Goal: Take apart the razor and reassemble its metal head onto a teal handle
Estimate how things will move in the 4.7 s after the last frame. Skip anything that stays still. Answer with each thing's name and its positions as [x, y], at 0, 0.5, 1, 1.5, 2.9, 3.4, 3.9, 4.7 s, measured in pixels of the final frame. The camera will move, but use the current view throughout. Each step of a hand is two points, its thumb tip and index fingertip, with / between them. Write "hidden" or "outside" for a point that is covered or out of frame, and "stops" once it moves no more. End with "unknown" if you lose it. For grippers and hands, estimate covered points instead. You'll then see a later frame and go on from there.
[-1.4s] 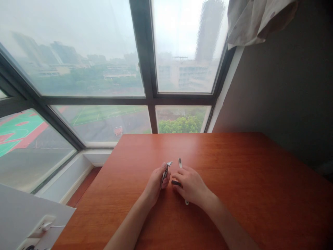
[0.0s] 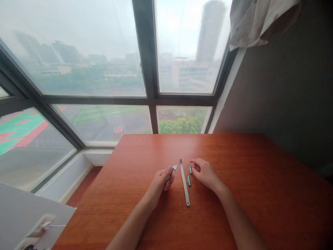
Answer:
pale toothbrush: [185, 183] [185, 183] [185, 183] [185, 183] [195, 172] [191, 174] stops
right hand: [193, 168]/[189, 165] [189, 173]/[188, 172] [189, 173]/[185, 171] [190, 179]/[186, 180] [196, 172]/[189, 169] [192, 176]/[186, 174] [192, 177]/[188, 177] [193, 176]/[187, 178]

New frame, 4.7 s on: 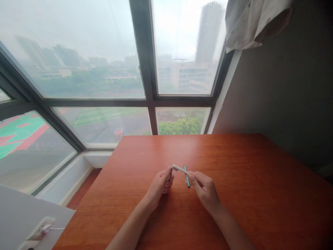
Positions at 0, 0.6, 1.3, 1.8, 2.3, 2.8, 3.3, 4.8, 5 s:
left hand: [172, 168]/[171, 182] [169, 168]/[170, 180] [169, 168]/[169, 180] [169, 167]/[169, 180] [169, 167]/[171, 180] [169, 167]/[171, 180] [169, 167]/[170, 180] [172, 169]/[176, 172] [171, 169]/[176, 172]

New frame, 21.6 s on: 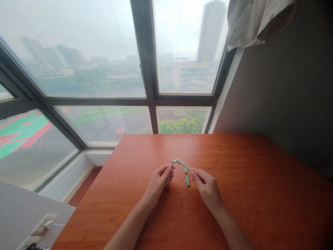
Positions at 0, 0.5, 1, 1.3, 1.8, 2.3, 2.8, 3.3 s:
right hand: [193, 173]/[188, 172] [194, 173]/[189, 171] [196, 173]/[191, 175] [197, 173]/[193, 178] [196, 173]/[192, 178] [194, 175]/[189, 171] stops

